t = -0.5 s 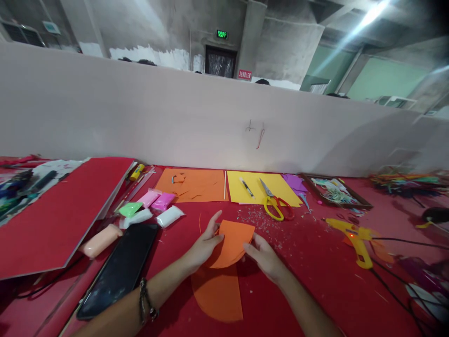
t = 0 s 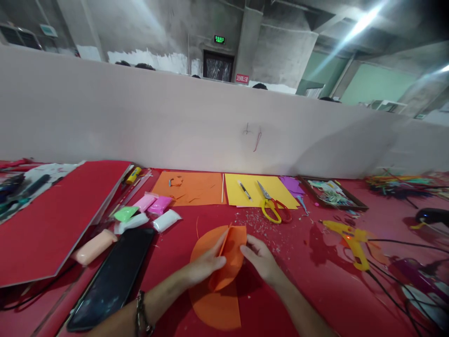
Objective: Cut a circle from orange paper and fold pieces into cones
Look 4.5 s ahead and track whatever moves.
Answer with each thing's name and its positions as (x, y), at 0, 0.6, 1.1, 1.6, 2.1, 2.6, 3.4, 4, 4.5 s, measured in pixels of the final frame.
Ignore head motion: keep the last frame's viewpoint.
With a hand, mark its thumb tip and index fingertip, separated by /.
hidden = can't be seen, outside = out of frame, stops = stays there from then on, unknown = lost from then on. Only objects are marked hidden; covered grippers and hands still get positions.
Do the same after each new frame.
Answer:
orange paper sector: (229, 256) (232, 231) (247, 247) (244, 251) (246, 245) (255, 234) (269, 221) (246, 231) (244, 231)
orange paper sector: hidden (211, 225) (223, 243) (213, 257) (210, 250) (219, 233) (209, 203) (219, 222) (225, 224)
left hand: (227, 258)/(238, 234) (213, 224)/(220, 223) (212, 222)/(213, 203) (221, 227)/(217, 237) (216, 222)/(212, 231) (206, 223)/(201, 231) (190, 199)/(189, 204) (215, 226)/(215, 217) (223, 231)/(226, 233)
right hand: (241, 245)/(235, 243) (252, 232)/(249, 228) (251, 239)/(245, 237) unknown

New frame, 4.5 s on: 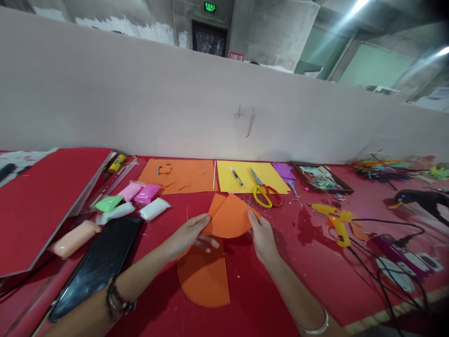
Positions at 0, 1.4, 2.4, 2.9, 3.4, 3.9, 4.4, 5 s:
orange paper sector: (234, 217) (245, 214) (250, 214) stops
orange paper piece: (204, 275) (202, 269) (217, 243) (218, 257) (219, 252) (220, 245) (214, 259) (221, 247)
left hand: (212, 218)/(215, 219) (203, 238)/(205, 227) (213, 230)/(219, 232) (224, 238)/(225, 246) (215, 223)/(221, 244) (217, 222)/(218, 236) (223, 231)/(223, 244) (216, 231)/(213, 246)
right hand: (249, 212)/(242, 212) (257, 214)/(262, 198) (230, 235)/(227, 238) (228, 237)/(227, 226) (231, 233)/(226, 221) (235, 229)/(228, 218) (227, 240)/(220, 227) (236, 222)/(240, 238)

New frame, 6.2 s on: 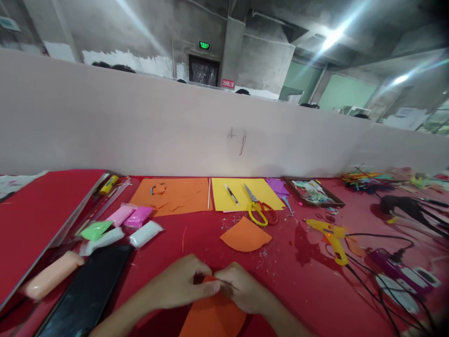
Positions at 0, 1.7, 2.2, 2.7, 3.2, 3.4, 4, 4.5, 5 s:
orange paper piece: (213, 314) (206, 307) (207, 314) (207, 292) (215, 278) (221, 279) (225, 280) (223, 287) (221, 291)
right hand: (211, 284)/(227, 296) (225, 289)/(222, 294) (216, 290)/(215, 301) (232, 261)/(235, 275) (212, 318)/(224, 288) (209, 330)/(220, 294) (220, 333)/(220, 295) (221, 324)/(225, 292) (222, 327)/(218, 293)

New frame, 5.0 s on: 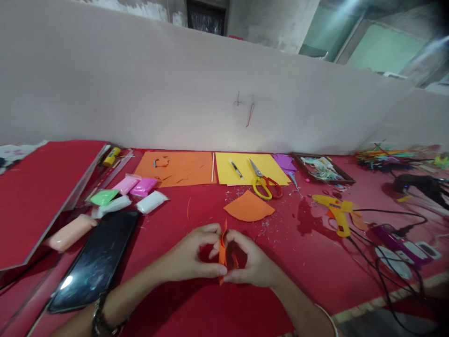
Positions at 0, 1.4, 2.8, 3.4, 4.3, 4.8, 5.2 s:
orange paper piece: (223, 253) (220, 255) (237, 230) (237, 219) (237, 211) (255, 198) (246, 233)
orange paper sector: hidden (189, 260) (199, 230) (191, 218) (193, 212) (177, 200) (182, 203)
left hand: (226, 271)/(219, 260) (208, 215)/(190, 230) (194, 217)/(190, 223) (178, 208)/(176, 214) (194, 221)/(184, 243) (178, 207)/(174, 229) (199, 238)/(200, 219)

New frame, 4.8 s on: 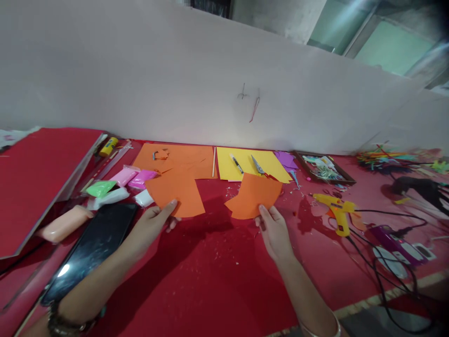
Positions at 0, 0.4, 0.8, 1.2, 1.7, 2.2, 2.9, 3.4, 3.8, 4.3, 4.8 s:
orange paper piece: (257, 195) (248, 231) (220, 249) (224, 247) (221, 246) (218, 246) (237, 283) (219, 256) (233, 264) (224, 276) (215, 243)
left hand: (178, 201)/(173, 224) (199, 234)/(201, 214) (198, 247)/(211, 242) (208, 257)/(213, 256) (208, 238)/(202, 253) (208, 245)/(198, 251) (208, 294)/(227, 251) (213, 303)/(225, 247) (200, 261)/(219, 255) (200, 269)/(223, 267) (198, 261)/(216, 248)
right hand: (260, 206)/(259, 210) (250, 225)/(243, 224) (237, 247)/(223, 241) (237, 258)/(229, 254) (237, 241)/(242, 216) (238, 264)/(223, 263) (252, 260)/(248, 264) (237, 231)/(233, 232) (244, 234)/(247, 238) (234, 244)/(233, 232) (237, 262)/(233, 258)

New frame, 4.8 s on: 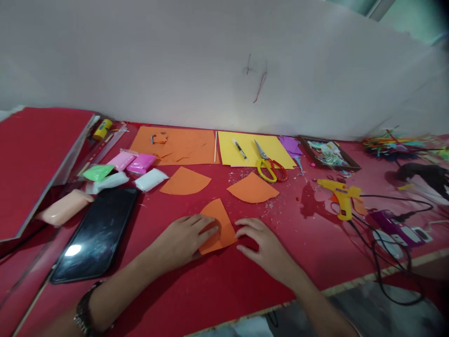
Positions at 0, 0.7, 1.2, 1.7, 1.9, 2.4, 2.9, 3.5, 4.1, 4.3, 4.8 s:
orange paper piece: (218, 227) (218, 221) (217, 220) (218, 219) (218, 220) (215, 220) (214, 220) stops
left hand: (201, 242)/(219, 231) (210, 238)/(219, 231) (210, 231)/(214, 230) (210, 232)/(213, 230) (210, 233)/(214, 231) (208, 231)/(210, 229) (205, 227)/(197, 235) (200, 228)/(192, 236) (201, 228)/(194, 236) (206, 232)/(195, 236) (213, 229)/(204, 227)
right hand: (240, 244)/(236, 240) (241, 239)/(238, 235) (239, 234)/(238, 238) (247, 233)/(241, 232) (245, 235)/(238, 233) (239, 234)/(236, 238) (236, 231)/(235, 235) (236, 231)/(236, 235) (243, 230)/(237, 225) (231, 234)/(230, 232) (223, 231)/(229, 233)

